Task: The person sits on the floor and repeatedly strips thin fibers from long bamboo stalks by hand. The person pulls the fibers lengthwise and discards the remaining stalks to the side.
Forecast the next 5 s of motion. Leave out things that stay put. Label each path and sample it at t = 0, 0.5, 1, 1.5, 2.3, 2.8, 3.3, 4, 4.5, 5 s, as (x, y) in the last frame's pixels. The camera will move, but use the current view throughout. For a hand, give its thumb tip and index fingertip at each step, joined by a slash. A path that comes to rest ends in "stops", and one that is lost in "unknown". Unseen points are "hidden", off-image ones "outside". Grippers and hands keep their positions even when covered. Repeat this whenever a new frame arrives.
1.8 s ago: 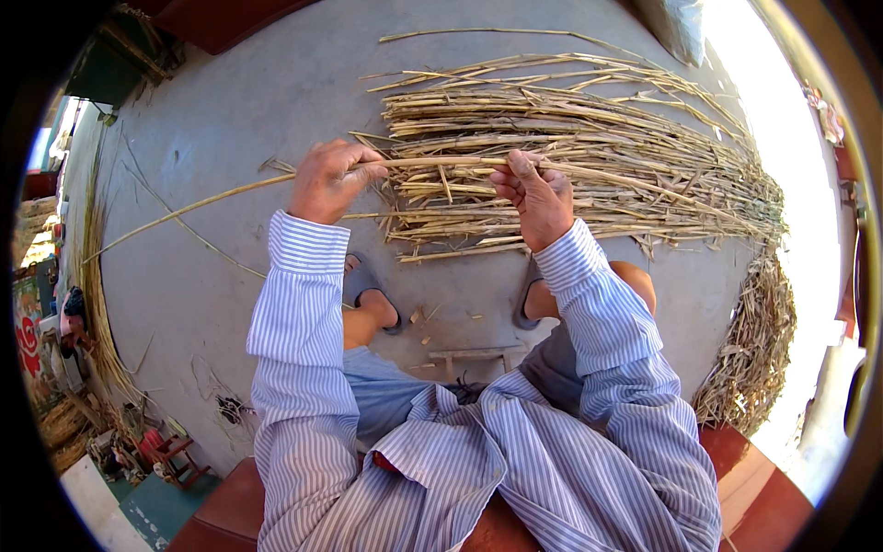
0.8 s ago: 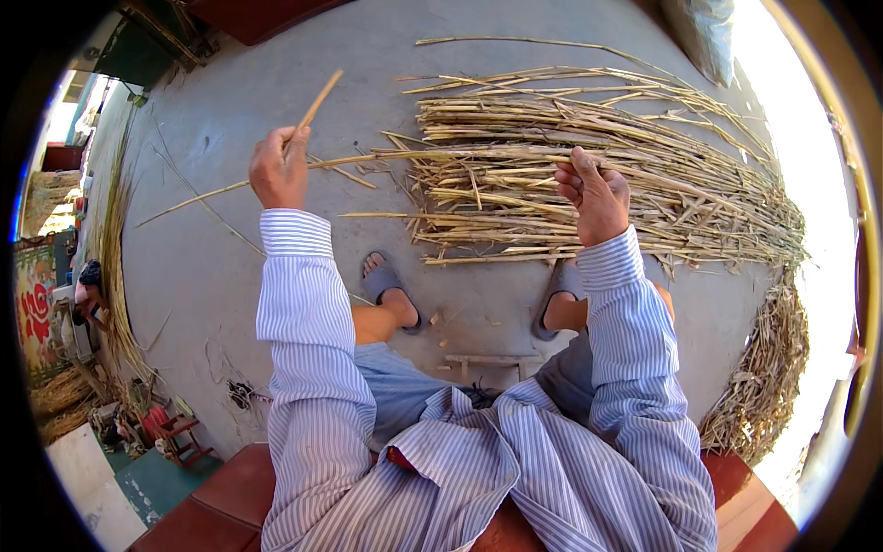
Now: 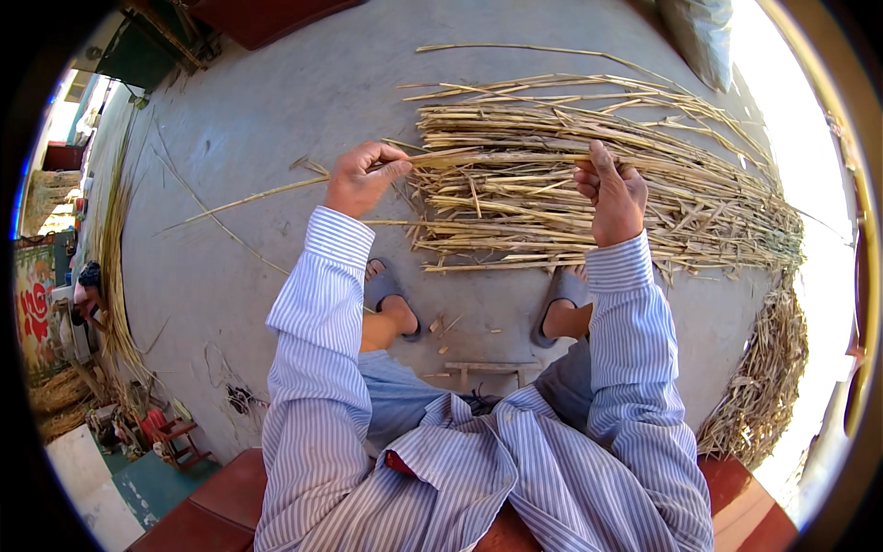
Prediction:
long thin bamboo stalk: (476, 157) (488, 143) (531, 158) (532, 154) (507, 142) (501, 147) (524, 141) (531, 156) (534, 160) (498, 155)
left hand: (407, 166)/(403, 159) (330, 129)/(322, 130) (480, 161)/(465, 155) (514, 163)/(509, 150) (455, 156)/(444, 132) (359, 95)/(356, 95) (432, 150)/(422, 141) (508, 162)/(500, 156) (476, 141)/(472, 141) (340, 103)/(336, 108)
right hand: (597, 143)/(591, 156) (614, 148)/(603, 157) (588, 152)/(579, 153) (583, 151)/(572, 153) (601, 141)/(590, 145) (612, 145)/(599, 151) (611, 140)/(601, 141) (583, 150)/(576, 147) (581, 157)/(575, 154) (602, 154)/(594, 151)

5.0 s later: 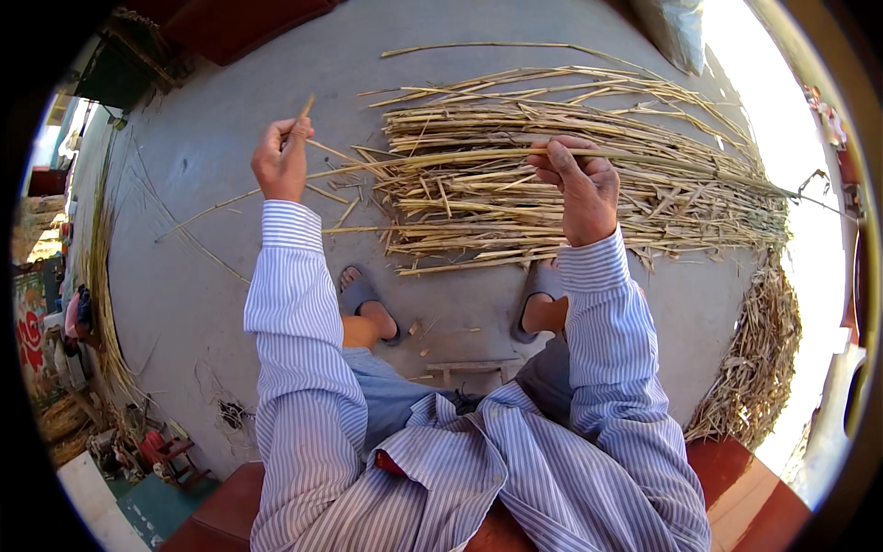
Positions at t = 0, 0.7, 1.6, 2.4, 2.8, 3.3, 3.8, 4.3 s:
long thin bamboo stalk: (455, 155) (452, 152) (471, 156) (469, 139) (478, 152) (470, 165) (473, 140) (489, 168)
greenish leaf sheath strip: hidden hidden hidden hidden (478, 152) (362, 84) (399, 97) (399, 97)
left hand: (301, 116)/(298, 122) (395, 156)/(390, 154) (422, 165)/(414, 157) (478, 146)/(466, 140) (442, 170)/(434, 162) (351, 110)/(337, 111) (402, 149)/(393, 147) (485, 169)/(476, 163)
right hand: (560, 144)/(553, 141) (559, 142)/(553, 135) (548, 139)/(540, 139) (558, 144)/(547, 147) (577, 138)/(564, 144) (568, 149)/(559, 152) (576, 137)/(563, 143) (534, 155)/(521, 155)

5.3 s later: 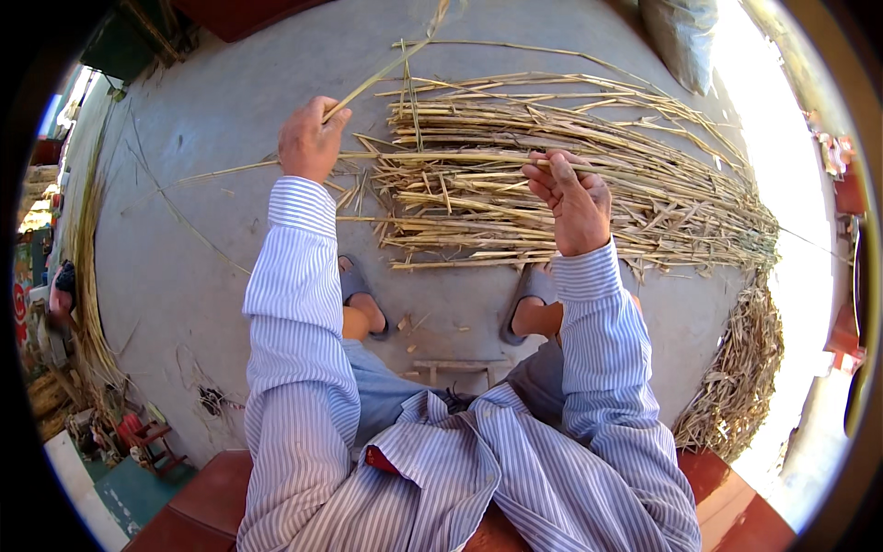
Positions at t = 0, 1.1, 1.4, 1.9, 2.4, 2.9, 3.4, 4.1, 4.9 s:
long thin bamboo stalk: (455, 155) (473, 136) (513, 155) (502, 153) (476, 151) (495, 157) (495, 157) (468, 147) (479, 145)
left hand: (357, 110)/(341, 106) (389, 129)/(383, 123) (498, 165)/(494, 150) (478, 144)/(472, 140) (417, 132)/(403, 116) (472, 167)/(463, 152) (465, 132)/(459, 132) (416, 152)/(402, 131) (428, 152)/(420, 134)
right hand: (563, 155)/(548, 151) (590, 149)/(573, 151) (552, 150)/(538, 155) (545, 145)/(526, 165) (546, 152)/(533, 159) (547, 153)/(536, 154) (537, 156)/(526, 157) (559, 145)/(547, 149) (560, 144)/(544, 152)

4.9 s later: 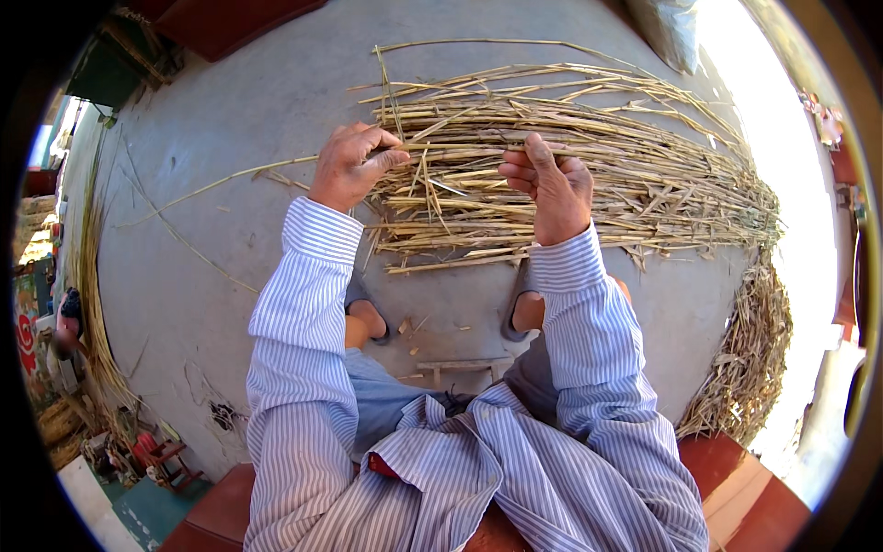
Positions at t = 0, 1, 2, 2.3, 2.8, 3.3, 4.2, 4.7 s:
long thin bamboo stalk: (455, 146) (467, 146) (445, 170) (445, 155) (419, 148) (452, 156) (457, 165) (462, 155)
left hand: (405, 158)/(396, 141) (453, 159)/(444, 139) (365, 101)/(362, 106) (379, 146)/(362, 128) (326, 163)/(319, 149) (424, 158)/(408, 140) (419, 132)/(416, 136) (433, 164)/(427, 152)
right hand: (536, 137)/(522, 146) (526, 138)/(509, 146) (531, 148)/(518, 152) (546, 141)/(533, 144) (570, 131)/(555, 138) (512, 136)/(499, 141) (526, 146)/(518, 142) (532, 138)/(521, 140)

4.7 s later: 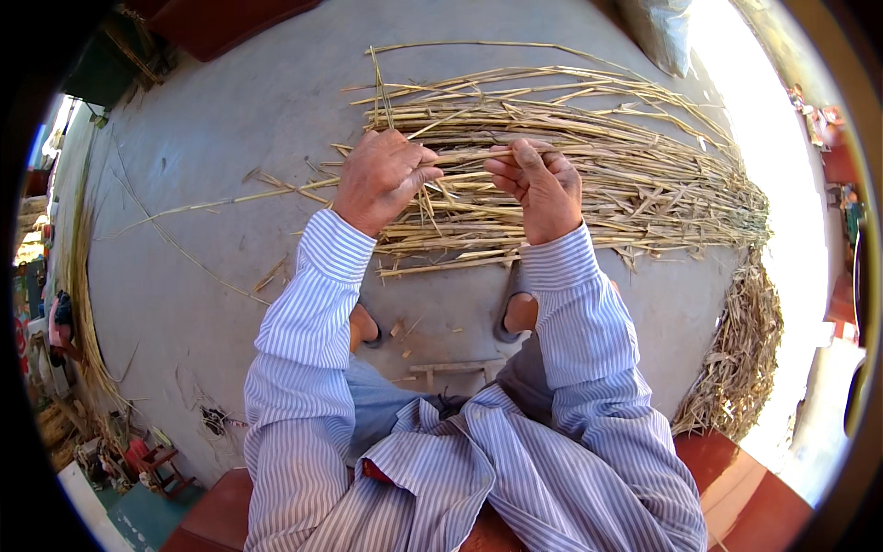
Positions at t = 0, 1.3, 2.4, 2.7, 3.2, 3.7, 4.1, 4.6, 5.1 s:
long thin bamboo stalk: (458, 156) (442, 156) (436, 154) (396, 165) (353, 142) (383, 68) (422, 47) (408, 95) (406, 123)
left hand: (430, 165)/(423, 152) (338, 104)/(335, 105) (355, 139)/(342, 135) (414, 167)/(407, 168) (419, 144)/(406, 136) (515, 131)/(509, 127) (553, 119)/(546, 113) (510, 131)/(500, 125) (472, 147)/(472, 141)
right hand: (529, 140)/(517, 141) (535, 139)/(523, 141) (545, 134)/(533, 135) (552, 133)/(542, 132) (564, 139)/(551, 137) (658, 212)/(640, 206) (677, 237)/(662, 229) (657, 227)/(645, 227) (654, 219)/(636, 211)

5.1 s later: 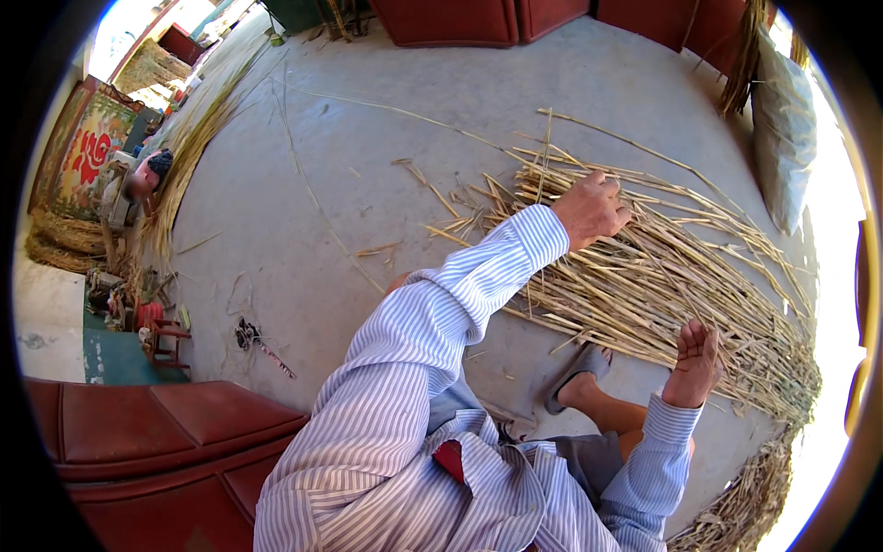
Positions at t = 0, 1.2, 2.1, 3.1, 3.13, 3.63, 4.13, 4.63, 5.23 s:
long thin bamboo stalk: (566, 179) (599, 245) (600, 231) (616, 234) (613, 232) (600, 232) (589, 243) (548, 205) (509, 200)
left hand: (604, 220)/(607, 215) (578, 157)/(573, 157) (600, 217)/(597, 196) (639, 221)/(635, 212) (630, 194)/(623, 187) (613, 243)/(605, 237) (591, 175)/(586, 178) (526, 205)/(523, 194) (547, 222)/(549, 208)
right hand: (716, 333)/(705, 323) (682, 280)/(665, 273) (676, 264)/(659, 262) (687, 269)/(669, 275) (691, 271)/(672, 277) (694, 269)/(675, 270) (673, 265)/(663, 259) (693, 265)/(682, 259) (675, 263)/(665, 257)

